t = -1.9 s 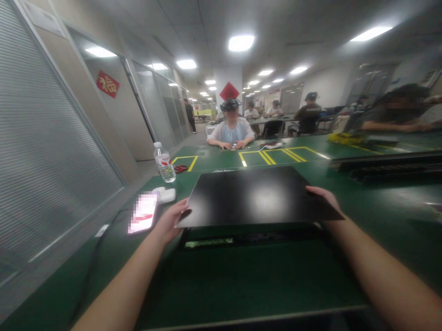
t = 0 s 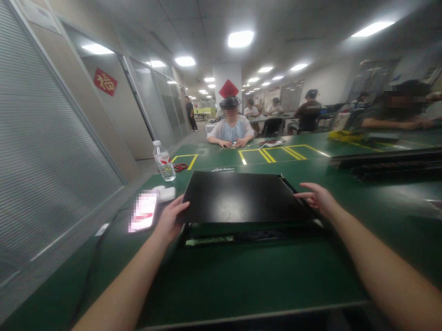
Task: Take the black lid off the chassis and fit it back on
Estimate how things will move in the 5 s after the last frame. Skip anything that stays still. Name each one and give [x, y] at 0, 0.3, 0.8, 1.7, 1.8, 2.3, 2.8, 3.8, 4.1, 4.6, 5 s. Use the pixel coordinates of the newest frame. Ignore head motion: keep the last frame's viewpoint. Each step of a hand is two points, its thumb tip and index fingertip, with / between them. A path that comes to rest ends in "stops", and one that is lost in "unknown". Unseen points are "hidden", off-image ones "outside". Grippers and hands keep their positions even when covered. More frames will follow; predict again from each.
left hand: [189, 205]/[190, 194] [195, 208]/[196, 197] [199, 209]/[199, 199] [199, 209]/[200, 200] [200, 209]/[200, 200] [199, 210]/[199, 201] [200, 211]/[198, 198] [198, 212]/[196, 198] [198, 211]/[196, 198] [199, 210]/[196, 197] [196, 205]/[195, 196]
right hand: [303, 185]/[300, 185] [305, 186]/[303, 186] [305, 186]/[304, 187] [302, 188]/[302, 189] [301, 188]/[301, 190] [299, 190]/[300, 193] [298, 192]/[299, 195] [298, 193]/[300, 196] stops

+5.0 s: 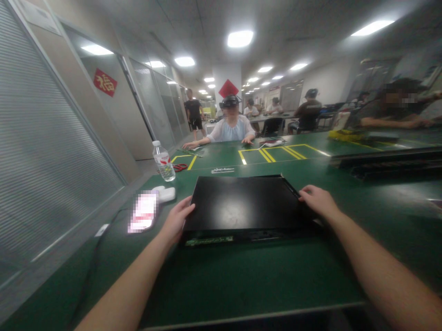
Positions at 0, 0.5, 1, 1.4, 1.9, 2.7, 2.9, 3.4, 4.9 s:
left hand: [196, 205]/[195, 196] [198, 211]/[194, 203] [199, 213]/[199, 206] [198, 214]/[199, 207] [198, 214]/[198, 206] [198, 214]/[200, 206] [197, 213]/[197, 202] [191, 211]/[189, 207] [191, 208]/[188, 207]

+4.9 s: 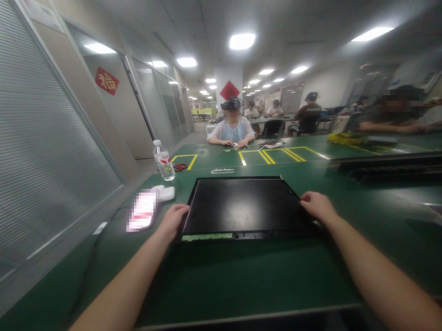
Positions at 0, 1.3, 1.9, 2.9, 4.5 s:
flat black lid panel: [244, 204] [244, 203] [244, 200] [244, 194] [318, 178]
left hand: [190, 208]/[187, 207] [195, 205]/[195, 201] [192, 203]/[196, 196] [197, 206]/[196, 187] [188, 218]/[196, 208]
right hand: [302, 203]/[301, 202] [303, 203]/[300, 203] [302, 203]/[300, 203] [298, 192]/[295, 196] [339, 187]/[349, 187]

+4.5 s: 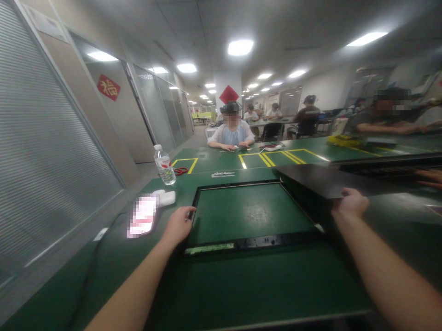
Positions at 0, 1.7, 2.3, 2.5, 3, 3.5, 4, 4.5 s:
flat black lid panel: [319, 180] hidden hidden [258, 189] [231, 200] [230, 200] [234, 200] [239, 203]
left hand: [189, 222]/[197, 212] [191, 219]/[197, 214] [189, 203]/[190, 199] [185, 201]/[193, 199] [179, 205]/[183, 195] [179, 204]/[183, 194] [188, 207]/[191, 195] [192, 209]/[195, 197]

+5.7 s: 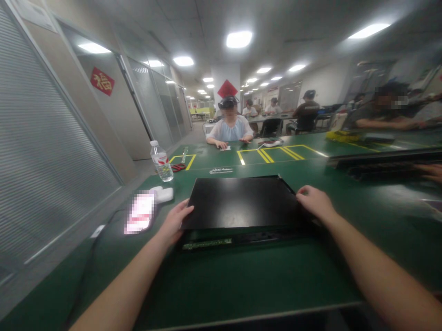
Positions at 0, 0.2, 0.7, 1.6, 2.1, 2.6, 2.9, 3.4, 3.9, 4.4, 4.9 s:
left hand: [196, 208]/[196, 198] [196, 208]/[196, 198] [197, 210]/[196, 199] [197, 209]/[194, 199] [197, 210]/[194, 199] [195, 208]/[193, 199] [197, 212]/[195, 206] [198, 215]/[194, 210] [199, 217]/[194, 210] [193, 215]/[191, 208] [187, 215]/[192, 212]

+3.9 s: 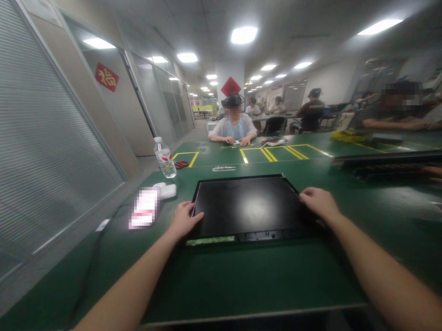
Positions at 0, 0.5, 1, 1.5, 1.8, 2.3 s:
left hand: [201, 214]/[197, 207] [196, 211]/[193, 204] [189, 212]/[194, 209] [193, 203]/[190, 196] [196, 203]/[187, 195] [194, 203]/[198, 193]

